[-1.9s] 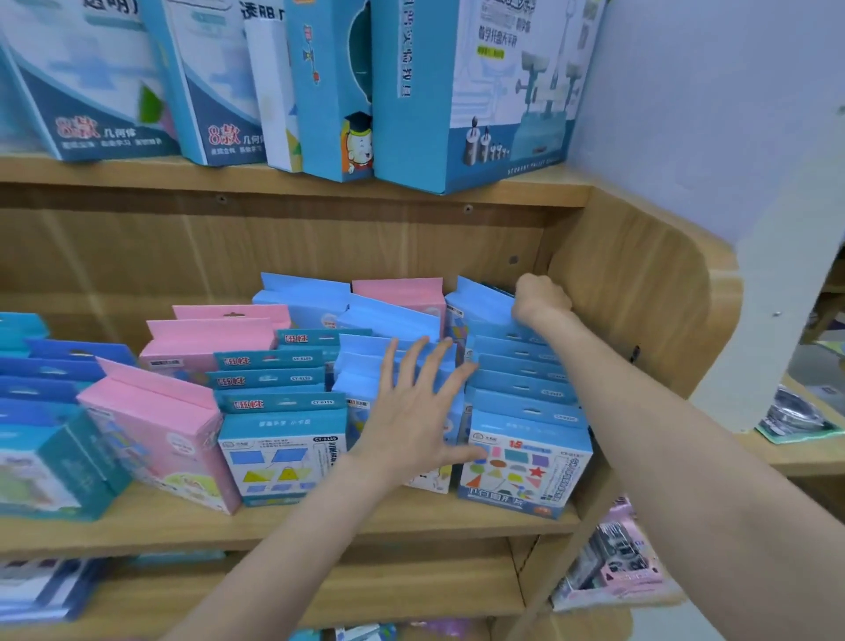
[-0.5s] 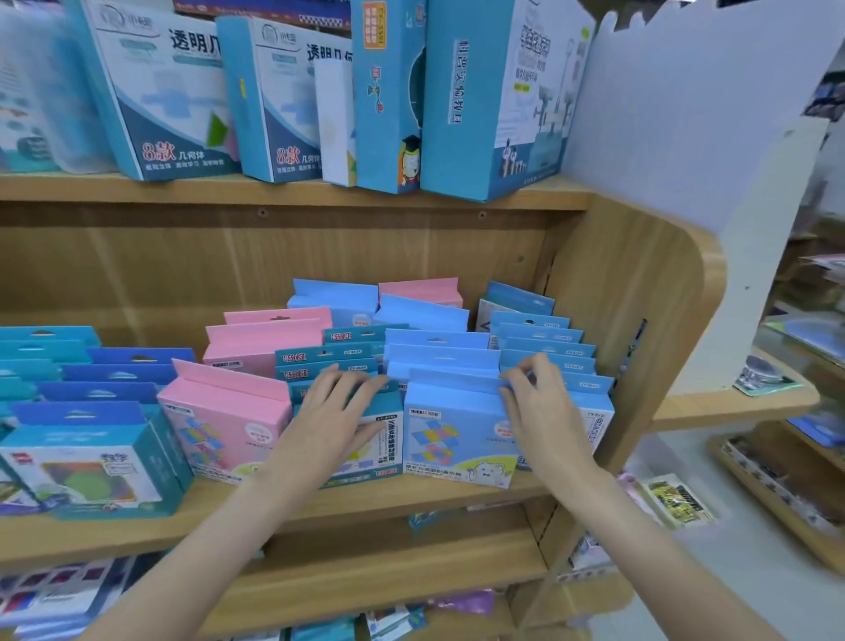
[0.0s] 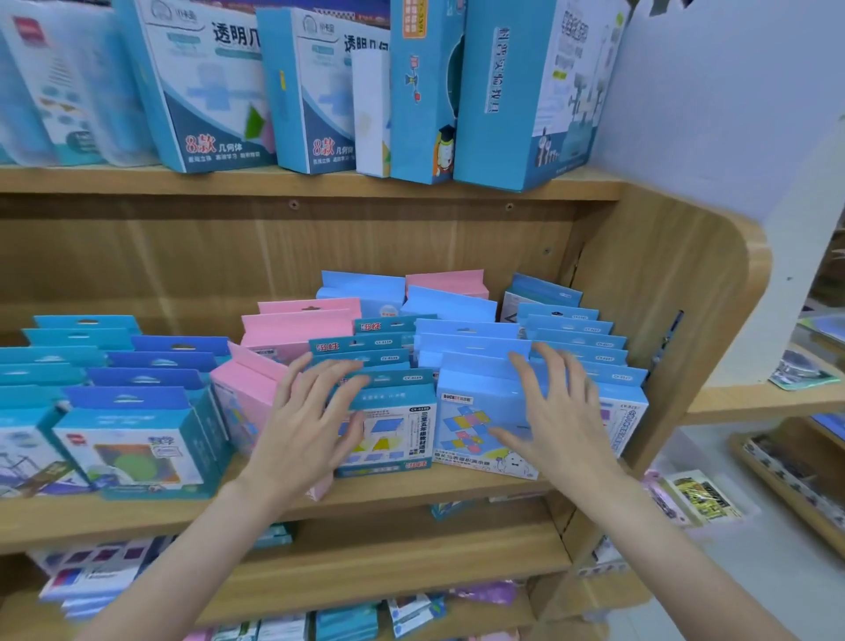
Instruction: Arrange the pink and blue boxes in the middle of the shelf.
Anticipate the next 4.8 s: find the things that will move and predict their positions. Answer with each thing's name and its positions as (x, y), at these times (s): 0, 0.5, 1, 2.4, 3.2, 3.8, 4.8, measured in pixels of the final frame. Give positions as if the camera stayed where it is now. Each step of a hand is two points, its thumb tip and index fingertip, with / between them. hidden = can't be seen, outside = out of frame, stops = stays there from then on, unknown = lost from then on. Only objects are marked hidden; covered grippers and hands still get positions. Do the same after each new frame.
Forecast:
pink rabbit box: (449, 283) (449, 283) (449, 283) (448, 279) (323, 395) (264, 364) (298, 370)
pink rabbit box: (248, 403) (295, 435) (264, 418) (264, 418) (264, 418) (264, 418) (270, 433)
light blue cat box: (360, 292) (360, 292) (360, 292) (360, 292) (360, 292) (360, 292) (393, 227)
row of teal boxes with dark blue tabs: (145, 430) (145, 430) (145, 430) (145, 430) (164, 430) (142, 428) (145, 429)
left hand: (363, 402)/(359, 373) (327, 427)/(309, 343) (413, 355)/(395, 313) (446, 348)/(410, 316) (169, 383)/(191, 376) (191, 382)/(211, 331) (247, 372)/(288, 331)
right hand: (488, 430)/(520, 363) (403, 450)/(403, 375) (502, 304)/(497, 282) (497, 264)/(484, 256) (377, 311)/(369, 306) (303, 340)/(311, 338) (470, 187)/(468, 173)

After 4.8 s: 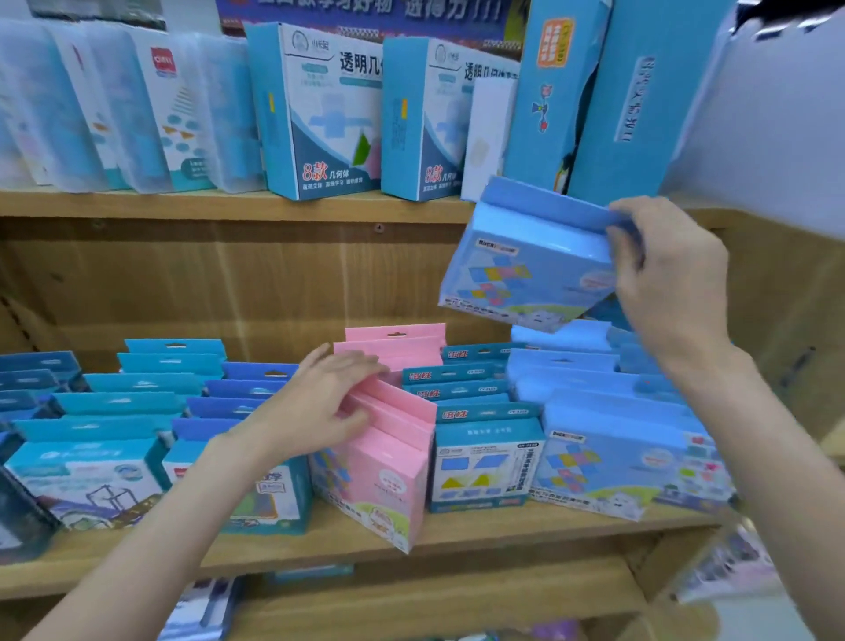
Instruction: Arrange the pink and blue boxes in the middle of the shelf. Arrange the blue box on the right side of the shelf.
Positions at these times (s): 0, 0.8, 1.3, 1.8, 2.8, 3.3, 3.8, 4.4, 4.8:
pink rabbit box: (400, 403) (372, 398) (372, 398) (372, 398) (372, 398) (408, 414) (408, 404) (383, 377) (383, 377)
pink rabbit box: (374, 469) (360, 458) (360, 458) (360, 458) (360, 458) (405, 483) (383, 473) (391, 461) (375, 441)
light blue cat box: (531, 262) (592, 476) (601, 476) (600, 478) (605, 462) (611, 459) stops
light blue cat box: (607, 460) (607, 460) (607, 460) (607, 460) (602, 391) (607, 384) stops
teal box with yellow and blue shapes: (482, 463) (489, 473) (492, 462) (492, 462) (492, 462) (505, 474) (488, 460) stops
left hand: (365, 408)/(390, 362) (538, 460)/(505, 391) (575, 497)/(554, 412) (591, 486)/(554, 417) (605, 449)/(569, 380) (417, 455)/(420, 398) (394, 468)/(382, 395) (402, 452)/(375, 388) (450, 416)/(454, 356)
right hand: (623, 223)/(615, 207) (655, 457)/(651, 428) (668, 497)/(686, 405) (679, 455)/(658, 366) (630, 473)/(621, 359) (507, 471)/(470, 373) (477, 461)/(462, 384) (515, 348)/(480, 354) (550, 358)/(537, 342)

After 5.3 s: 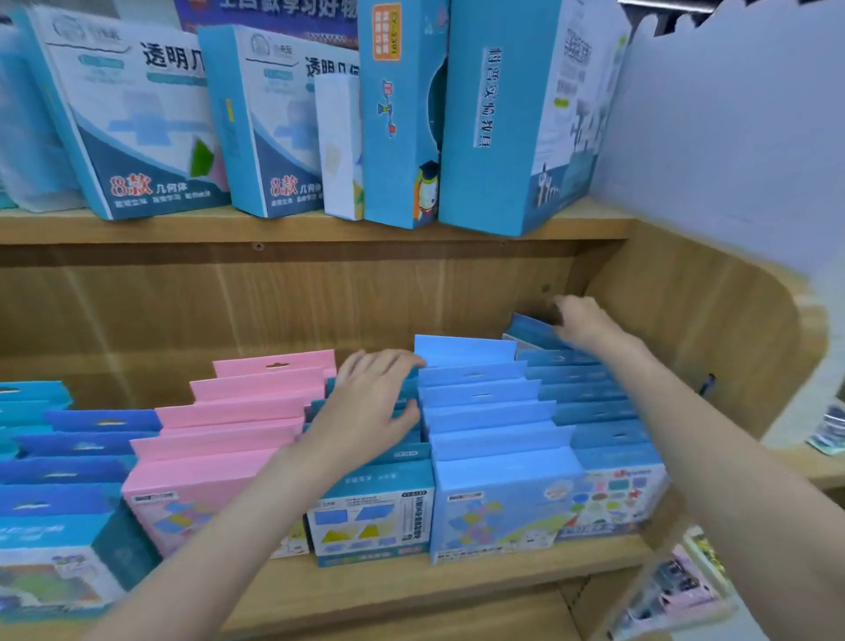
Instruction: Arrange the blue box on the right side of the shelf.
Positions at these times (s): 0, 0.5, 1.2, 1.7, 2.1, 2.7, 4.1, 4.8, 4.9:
dark teal parallelogram box: (535, 332) (553, 290) (333, 323) outside outside outside outside outside outside
left hand: (416, 396)/(423, 365) (407, 390)/(418, 360) (151, 508)/(165, 461) outside outside outside outside outside outside
right hand: (558, 328)/(554, 315) (599, 249)/(585, 237) (428, 269)/(419, 248) outside outside outside outside outside outside

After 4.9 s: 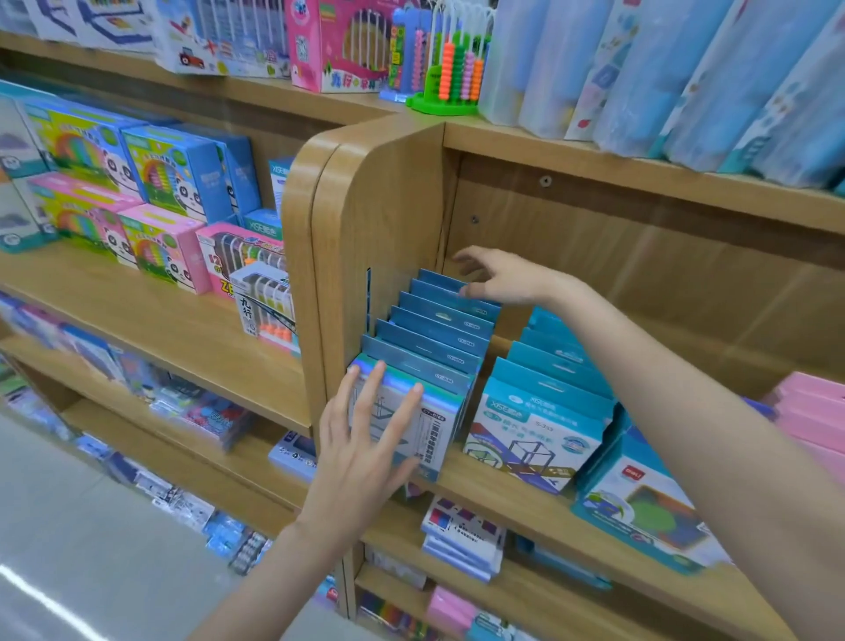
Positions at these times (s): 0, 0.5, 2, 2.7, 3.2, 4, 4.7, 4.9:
row of turquoise cube-frame boxes: (539, 416) (541, 410) (512, 432) (526, 430) (527, 425) (525, 430) (518, 425) (518, 425)
left hand: (415, 457)/(414, 380) (438, 461)/(448, 383) (430, 452)/(440, 378) (483, 464)/(486, 376) (479, 462)/(485, 375) (477, 464)/(485, 376) (465, 473)/(484, 376) (471, 475)/(488, 376)
right hand: (456, 295)/(449, 261) (566, 346)/(559, 334) (501, 454)/(512, 385) (551, 349)/(562, 296) (575, 381)/(533, 345) (601, 412)/(571, 327) (606, 405)/(604, 320) (661, 431)/(668, 344)

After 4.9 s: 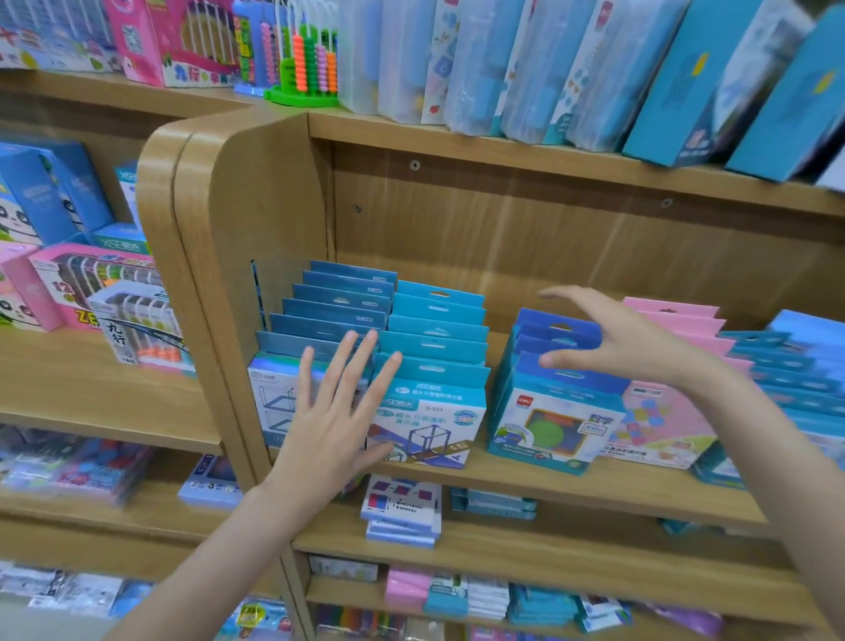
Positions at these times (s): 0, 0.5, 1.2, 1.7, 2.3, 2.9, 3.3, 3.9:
pink rabbit box: (681, 345) (681, 345) (681, 345) (681, 345) (681, 345) (664, 345) (661, 343) (646, 362)
row of teal boxes with dark blue tabs: (554, 407) (582, 401) (556, 405) (549, 417) (533, 407) stops
left hand: (394, 443)/(390, 345) (522, 448)/(526, 392) (539, 451)/(540, 407) (489, 450)/(493, 399) (620, 460)/(633, 405) (681, 426)/(691, 376) (671, 427)/(684, 376) (675, 447)/(673, 399)
right hand: (536, 358)/(531, 289) (592, 362)/(559, 303) (559, 388)/(535, 354) (583, 450)/(564, 379) (715, 363)/(713, 330) (695, 315)/(671, 314) (684, 326)/(649, 319) (669, 347)/(630, 336)

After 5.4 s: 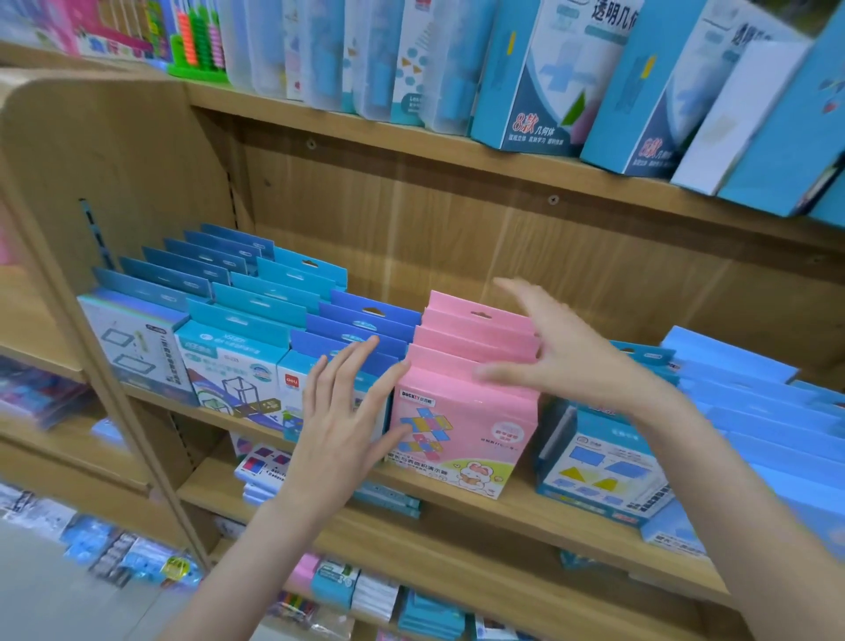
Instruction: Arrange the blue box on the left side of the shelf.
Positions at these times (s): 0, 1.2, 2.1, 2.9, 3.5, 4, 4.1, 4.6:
teal box with yellow and blue shapes: (605, 472) (605, 472) (605, 472) (605, 472) (605, 472) (606, 467) (605, 466) (567, 471)
left hand: (415, 418)/(397, 355) (389, 414)/(414, 379) (394, 415)/(413, 378) (436, 439)/(450, 387) (451, 440)/(452, 382) (512, 460)/(512, 410) (524, 463)/(519, 408) (501, 455)/(505, 403)
right hand: (467, 369)/(491, 275) (482, 456)/(560, 364) (517, 365)/(509, 360) (493, 348)/(470, 326) (487, 336)/(480, 300) (620, 455)/(620, 369) (610, 465)/(613, 367) (576, 484)/(564, 390)

